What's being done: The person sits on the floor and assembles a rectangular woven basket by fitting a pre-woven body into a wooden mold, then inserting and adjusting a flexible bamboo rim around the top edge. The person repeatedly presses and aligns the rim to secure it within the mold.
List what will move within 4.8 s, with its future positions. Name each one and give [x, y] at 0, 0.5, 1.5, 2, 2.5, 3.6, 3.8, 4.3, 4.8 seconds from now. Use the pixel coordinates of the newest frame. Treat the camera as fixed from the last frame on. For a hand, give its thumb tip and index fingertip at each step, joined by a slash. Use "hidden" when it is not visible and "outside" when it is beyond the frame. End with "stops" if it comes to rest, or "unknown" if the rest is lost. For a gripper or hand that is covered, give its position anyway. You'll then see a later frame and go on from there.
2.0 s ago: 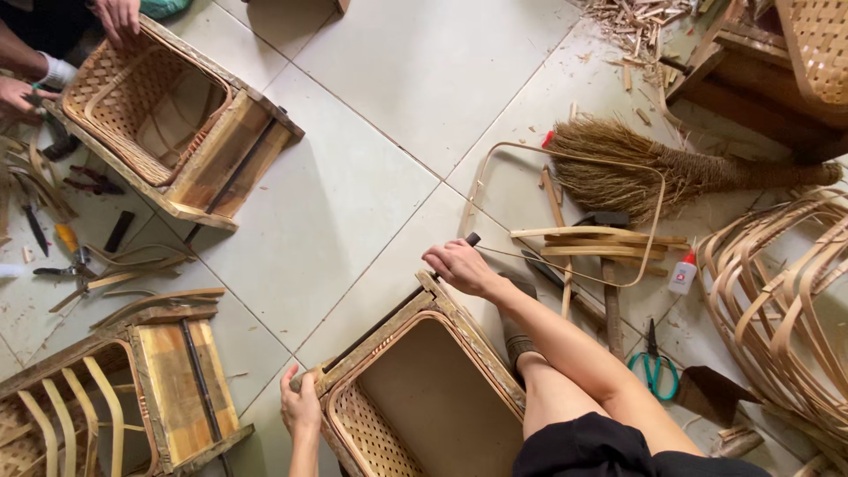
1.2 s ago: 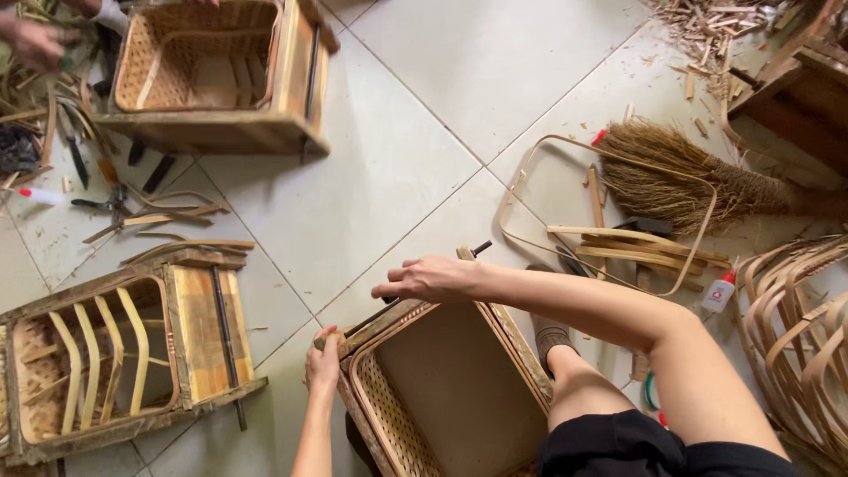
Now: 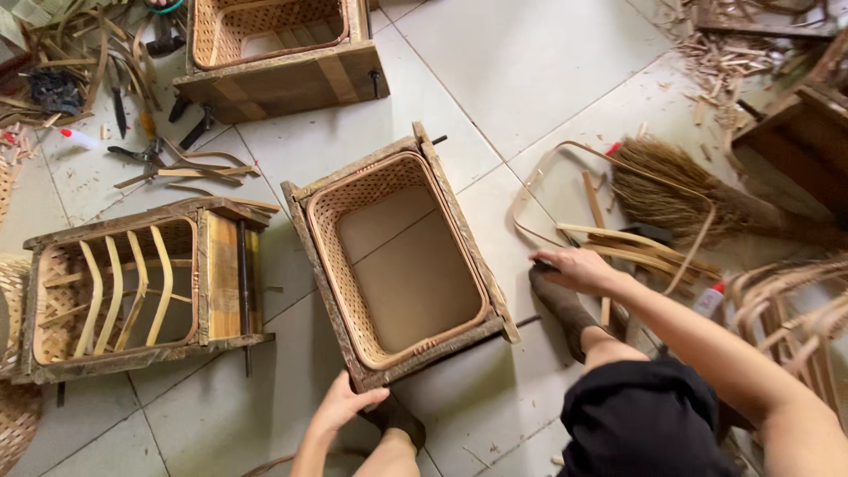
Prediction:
rectangular wooden mold: [398, 262] [389, 257] [386, 265] [383, 266] [381, 267] [384, 267] [384, 267] [386, 266] [391, 261]
dark metal socket wrench: [546, 266] [523, 322] [537, 319] [549, 315] [542, 317] [543, 315] [541, 317] [550, 331] [559, 343]
left hand: [382, 383]/[373, 363] [372, 390]/[364, 391] [368, 405]/[353, 406] [367, 407]/[352, 406] [365, 409]/[347, 414] [368, 406]/[347, 411] [369, 405]/[348, 412] [372, 401]/[354, 404] [370, 402]/[359, 397]
right hand: [545, 276]/[533, 254] [515, 333]/[504, 318] [516, 345]/[511, 338] [510, 322]/[503, 298] [511, 324]/[498, 319] [513, 322]/[501, 313] [512, 324]/[502, 318] [523, 358]/[492, 349] [489, 401]/[459, 402]

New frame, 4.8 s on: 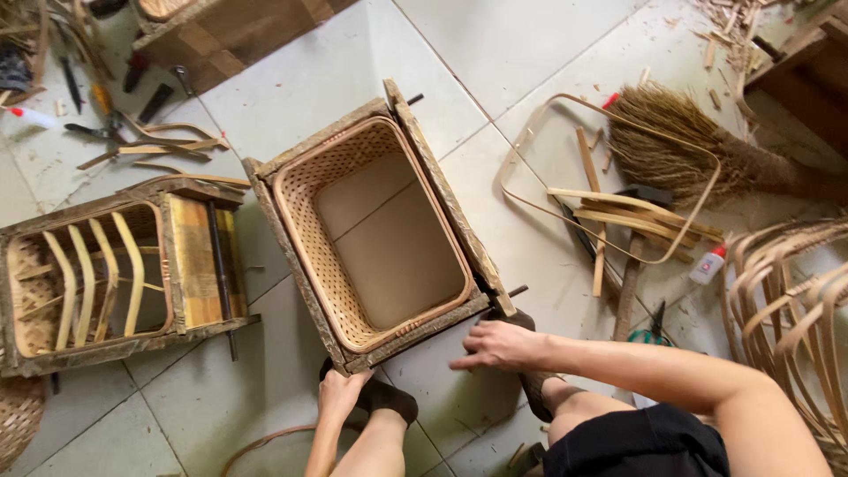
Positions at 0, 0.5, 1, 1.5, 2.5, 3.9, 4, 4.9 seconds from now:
rectangular woven basket with bamboo rim: [374, 233] [374, 233] [373, 226] [375, 211] [371, 211] [375, 221] [376, 221] [372, 214]
dark-bladed knife with wooden handle: [590, 249] [590, 249] [597, 252] hidden hidden [522, 267] stops
left hand: [366, 370]/[356, 365] [373, 370]/[321, 332] [361, 346]/[367, 335] [366, 325]/[375, 312] [380, 320]/[374, 312] [441, 304]/[443, 291] [440, 304]/[442, 291] [337, 261]/[293, 246]
right hand: [481, 369]/[451, 371] [552, 320]/[547, 298] [594, 252]/[597, 240] [488, 293]/[469, 283] [472, 285]/[447, 275] [536, 289]/[519, 253] [520, 305]/[507, 267] [497, 271]/[492, 229]

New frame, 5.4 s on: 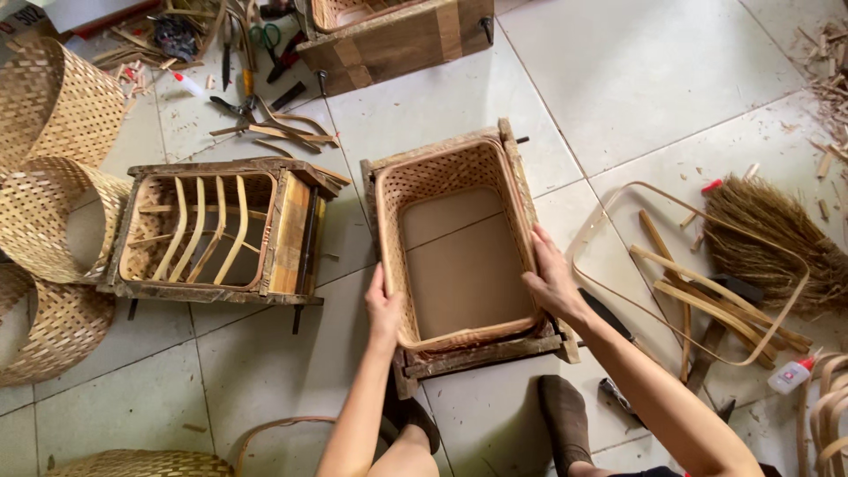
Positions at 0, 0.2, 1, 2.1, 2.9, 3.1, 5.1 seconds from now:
rectangular woven basket with bamboo rim: [457, 241] [457, 243] [458, 237] [424, 191] [426, 192] [467, 200] hidden
left hand: [399, 297]/[383, 264] [398, 297]/[382, 258] [392, 277]/[384, 237] [372, 305]/[352, 263] [375, 314]/[348, 262] [396, 309]/[374, 257] unknown
right hand: [533, 276]/[534, 227] [530, 279]/[528, 225] [537, 245]/[534, 199] [546, 262]/[545, 217] [546, 326]/[568, 262] [558, 336]/[562, 289] unknown

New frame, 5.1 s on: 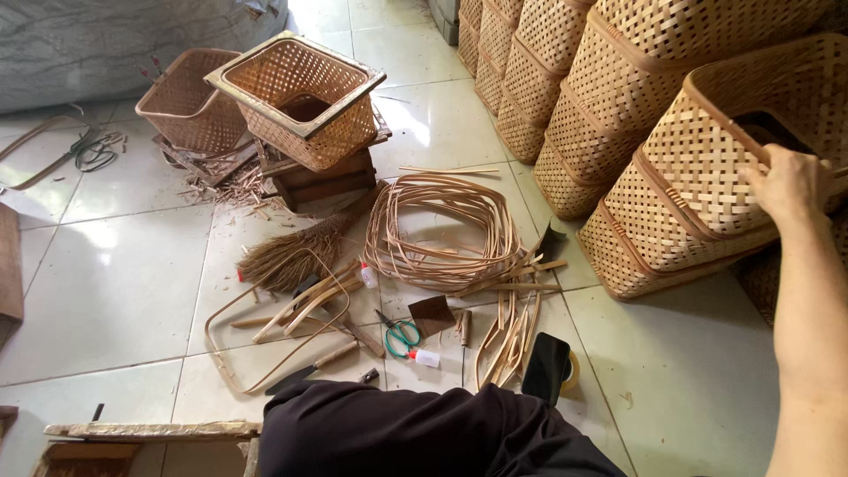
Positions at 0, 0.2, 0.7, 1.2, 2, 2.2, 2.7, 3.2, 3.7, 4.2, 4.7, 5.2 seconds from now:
rectangular wooden mold: [152, 457] [152, 457] [152, 457] [152, 457] outside outside outside outside outside outside stops
rectangular woven basket with bamboo rim: [762, 133] [755, 136] [767, 142] [663, 160] hidden hidden hidden hidden hidden hidden hidden hidden
right hand: [735, 166]/[753, 164] [728, 168]/[748, 164] [737, 167]/[763, 166] [517, 218]/[510, 214] [252, 472]/outside [250, 474]/outside [265, 424]/[206, 404] [269, 427]/[242, 433] [327, 416]/[317, 426] [253, 402]/[236, 418] outside outside

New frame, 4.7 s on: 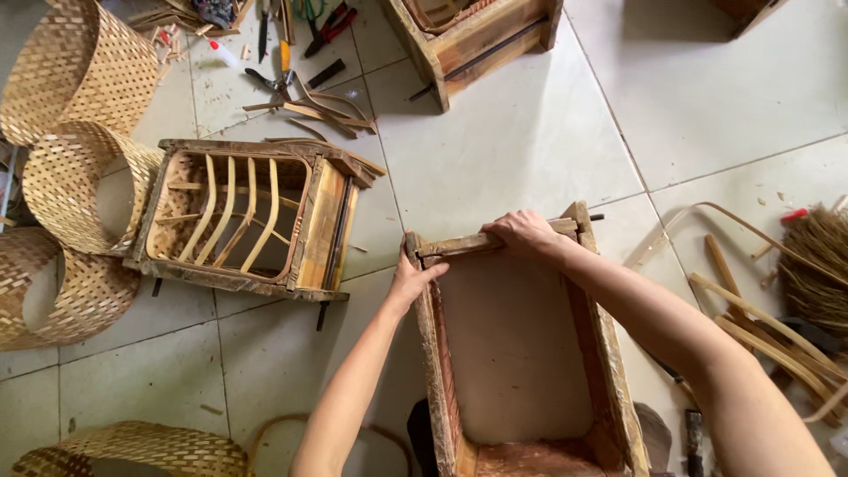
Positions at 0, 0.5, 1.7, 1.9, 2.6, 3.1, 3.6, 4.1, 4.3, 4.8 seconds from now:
rectangular wooden mold: [523, 355] [523, 355] [518, 363] [521, 359] [503, 310] [502, 309] [502, 312] [501, 319] [509, 327] [511, 330]
left hand: [449, 265]/[413, 226] [448, 268]/[408, 230] [431, 244]/[412, 236] [430, 235]/[415, 233] [420, 239]/[409, 232] [422, 239]/[410, 226] [421, 243]/[402, 229] [422, 241]/[406, 226] [420, 242]/[404, 233] [417, 246]/[398, 236]
right hand: [485, 236]/[474, 225] [488, 238]/[477, 234] [562, 266]/[551, 225] [576, 240]/[586, 214] [612, 214]/[591, 207] [607, 215]/[595, 210] [603, 219]/[587, 211] stops

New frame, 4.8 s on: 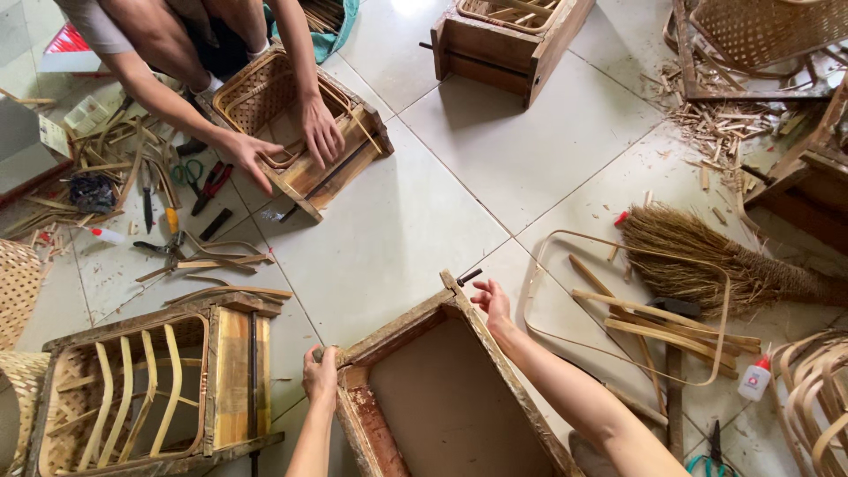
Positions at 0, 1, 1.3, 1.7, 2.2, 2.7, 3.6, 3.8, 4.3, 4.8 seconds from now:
rectangular wooden mold: [448, 395] [446, 394] [446, 393] [451, 404] [458, 422] [463, 421] [456, 397] [456, 399] [463, 422] [421, 388]
left hand: [335, 348]/[317, 345] [331, 346]/[327, 350] [331, 345]/[327, 351] [331, 346]/[331, 354] [336, 343]/[328, 346] [336, 342]/[330, 342] [335, 328]/[328, 328] [335, 325]/[323, 328] outside outside
right hand: [484, 264]/[467, 266] [483, 271]/[467, 267] [488, 267]/[467, 265] [481, 270]/[471, 271] [448, 271]/[447, 265] [451, 278]/[452, 270] [440, 278]/[440, 263] [451, 278]/[445, 257] [567, 468]/[558, 420] [572, 420]/[562, 380]

